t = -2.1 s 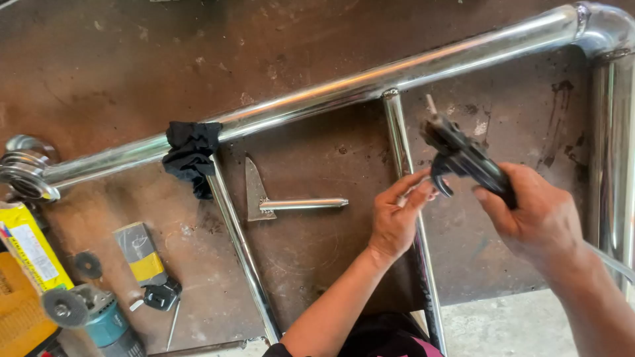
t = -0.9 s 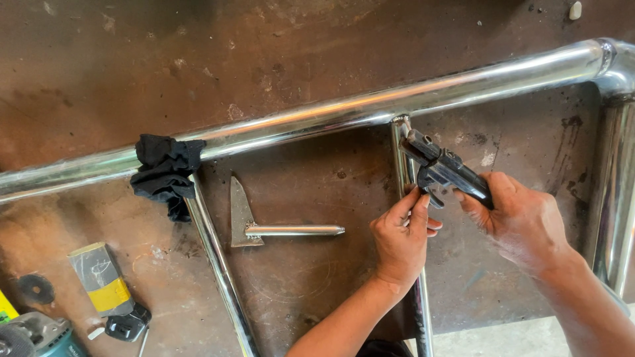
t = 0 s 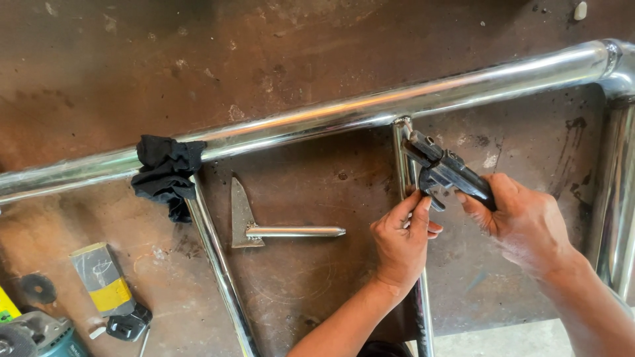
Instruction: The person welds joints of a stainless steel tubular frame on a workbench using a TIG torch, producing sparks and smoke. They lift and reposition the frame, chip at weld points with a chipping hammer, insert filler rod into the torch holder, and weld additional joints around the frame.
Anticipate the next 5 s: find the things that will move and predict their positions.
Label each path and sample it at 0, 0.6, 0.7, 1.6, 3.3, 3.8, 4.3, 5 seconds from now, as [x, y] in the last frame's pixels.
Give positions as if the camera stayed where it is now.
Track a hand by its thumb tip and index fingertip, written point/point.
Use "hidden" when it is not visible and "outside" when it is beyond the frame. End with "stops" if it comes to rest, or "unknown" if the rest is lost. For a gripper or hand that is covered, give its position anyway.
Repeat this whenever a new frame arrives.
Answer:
black welding electrode holder: [449, 170] [451, 170] [451, 170] [454, 177] hidden hidden outside outside
black cloth rag: [168, 173] [168, 173] [168, 173] [168, 173] [377, 115] [373, 119] stops
left hand: [431, 207]/[426, 195] [430, 206]/[424, 196] [430, 205]/[425, 196] [424, 207]/[421, 194] [404, 125]/[410, 120] [403, 223]/[400, 214] [361, 303]/[361, 300] outside

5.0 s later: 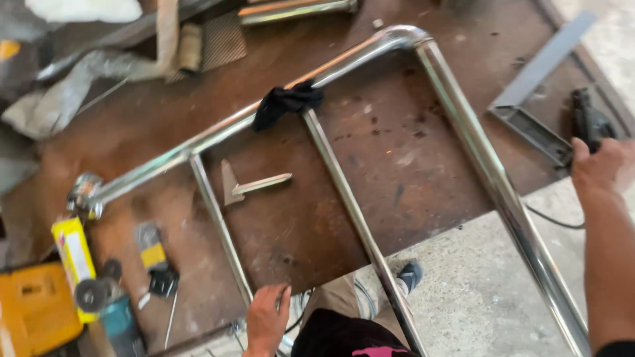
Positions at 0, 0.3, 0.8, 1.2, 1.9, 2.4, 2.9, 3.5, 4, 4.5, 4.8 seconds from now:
black cloth rag: [288, 102] [288, 102] [288, 102] [288, 102] [288, 102] [288, 102] [288, 102] [290, 106] [210, 162] [188, 184] [156, 205]
steel chipping hammer: [250, 186] [250, 186] [251, 193] [225, 185] [211, 174] [218, 175] [233, 171] [357, 172] [331, 118] [334, 116] [321, 153]
left hand: [287, 292]/[286, 288] [254, 258]/[244, 261] [235, 232]/[221, 236] [233, 232]/[219, 236] [230, 231]/[216, 236] [229, 231]/[215, 237] [231, 232]/[218, 236] [289, 110]/[285, 97] [202, 171]/[190, 159] [178, 190]/[165, 182] [148, 216]/[132, 212]
right hand: [581, 140]/[600, 153] [507, 137]/[511, 131] [274, 195]/[271, 182] [249, 186]/[247, 174] [230, 173]/[236, 164] [235, 175]/[242, 166] [248, 180]/[258, 172] [352, 200]/[363, 216] [325, 136]/[343, 150] [327, 133]/[345, 147] [319, 173]/[334, 179]

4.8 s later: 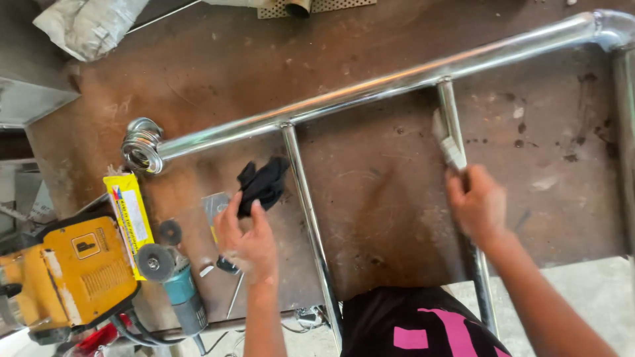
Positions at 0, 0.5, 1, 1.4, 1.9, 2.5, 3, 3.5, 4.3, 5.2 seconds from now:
black cloth rag: [261, 184] [276, 265] [275, 272] stops
steel chipping hammer: [450, 149] [392, 248] [396, 253] stops
stainless steel tubular frame: [458, 159] [458, 159] [454, 198] [470, 224] [543, 313] outside outside [554, 72] [541, 71] [576, 185]
left hand: [256, 199]/[241, 194] [280, 280]/[256, 266] [347, 345]/[326, 348] outside outside outside outside outside [178, 100]/[189, 138] [309, 149]/[302, 173]
right hand: [448, 175]/[464, 186] [429, 278]/[432, 269] outside/[481, 349] outside outside outside outside outside outside/[612, 26] [566, 125]/[574, 146]

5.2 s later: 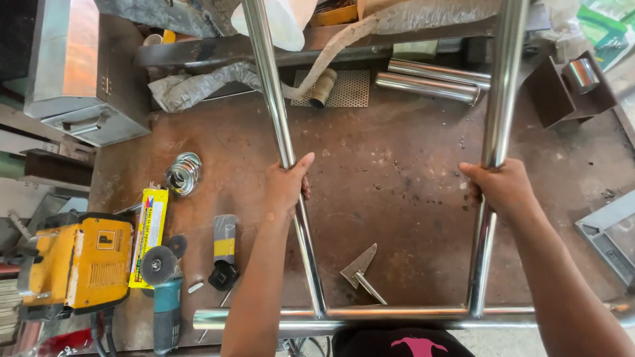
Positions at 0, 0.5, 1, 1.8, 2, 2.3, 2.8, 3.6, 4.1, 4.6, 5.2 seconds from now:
black welding electrode holder: outside outside outside outside outside outside outside outside outside [577, 292] [445, 346]
stainless steel tubular frame: [487, 218] [451, 228] [443, 231] [446, 229] [447, 237] [443, 236] [449, 250] stops
left hand: [309, 159]/[302, 173] [303, 185]/[297, 202] [308, 187]/[301, 200] [320, 197]/[315, 207] [319, 198]/[315, 207] [319, 201]/[312, 208] [288, 236]/[287, 240] outside outside outside outside
right hand: [466, 169]/[472, 181] [432, 185]/[439, 197] [421, 191]/[432, 196] [431, 209]/[436, 215] [428, 210]/[435, 216] [429, 214]/[442, 223] [507, 265]/[512, 265] outside outside outside outside

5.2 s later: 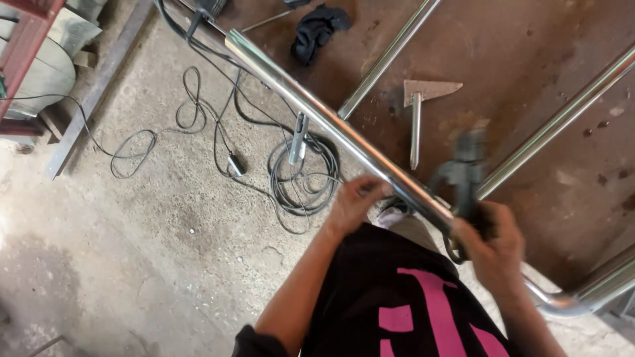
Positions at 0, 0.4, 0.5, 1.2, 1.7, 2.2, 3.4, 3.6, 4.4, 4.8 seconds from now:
black welding electrode holder: [466, 183] [362, 201] [354, 204] [322, 184] [314, 182] [321, 181] [389, 132] [378, 128] [367, 117] [367, 118]
steel chipping hammer: [417, 111] [417, 111] [417, 111] [366, 111] [357, 114] [366, 119] [423, 104] stops
left hand: [389, 191]/[384, 186] [341, 208]/[352, 230] [332, 209]/[344, 232] [320, 192]/[307, 208] [315, 189]/[299, 212] [322, 190]/[309, 211] [349, 151]/[356, 151] [346, 148]/[356, 149] [339, 135]/[351, 134] [339, 135]/[352, 134]
right hand: [451, 224]/[467, 207] [394, 160]/[401, 160] [403, 140]/[425, 136] [368, 136]/[377, 127] [361, 136]/[369, 125] [364, 140]/[373, 130] [386, 160]/[389, 130] [383, 152]/[386, 120] [376, 134]/[374, 108] [377, 134]/[375, 109]

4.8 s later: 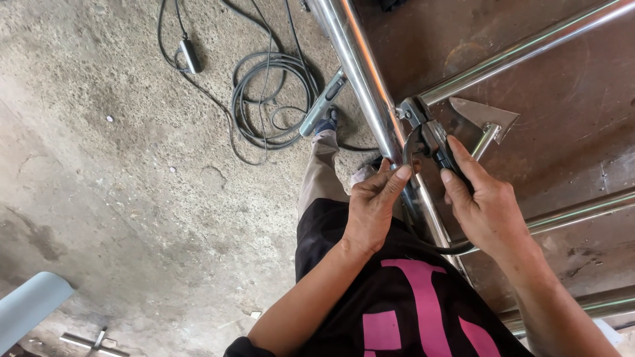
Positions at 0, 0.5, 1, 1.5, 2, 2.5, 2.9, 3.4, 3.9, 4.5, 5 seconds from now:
black welding electrode holder: [435, 142] [434, 142] [434, 142] [433, 142] [433, 142] [455, 149] [452, 152] [462, 155] [460, 148] [435, 146] [430, 144]
metal ground clamp: [323, 103] [323, 103] [323, 103] [323, 103] [323, 103] [331, 94] outside outside outside hidden hidden
left hand: [408, 172]/[418, 170] [408, 173]/[419, 172] [408, 173]/[417, 168] [409, 173]/[418, 170] [387, 163]/[390, 160] [329, 121]/[319, 120] [217, 11]/[207, 6] outside outside [410, 177]/[420, 177] [403, 169]/[419, 172]
right hand: [446, 180]/[452, 139] [445, 180]/[452, 140] [444, 180]/[451, 138] [444, 181]/[451, 140] [444, 182]/[451, 139] [461, 188]/[469, 143] [456, 192]/[469, 150] [460, 195]/[477, 157] [460, 189]/[475, 149] [444, 184]/[450, 151] [441, 179]/[444, 147]

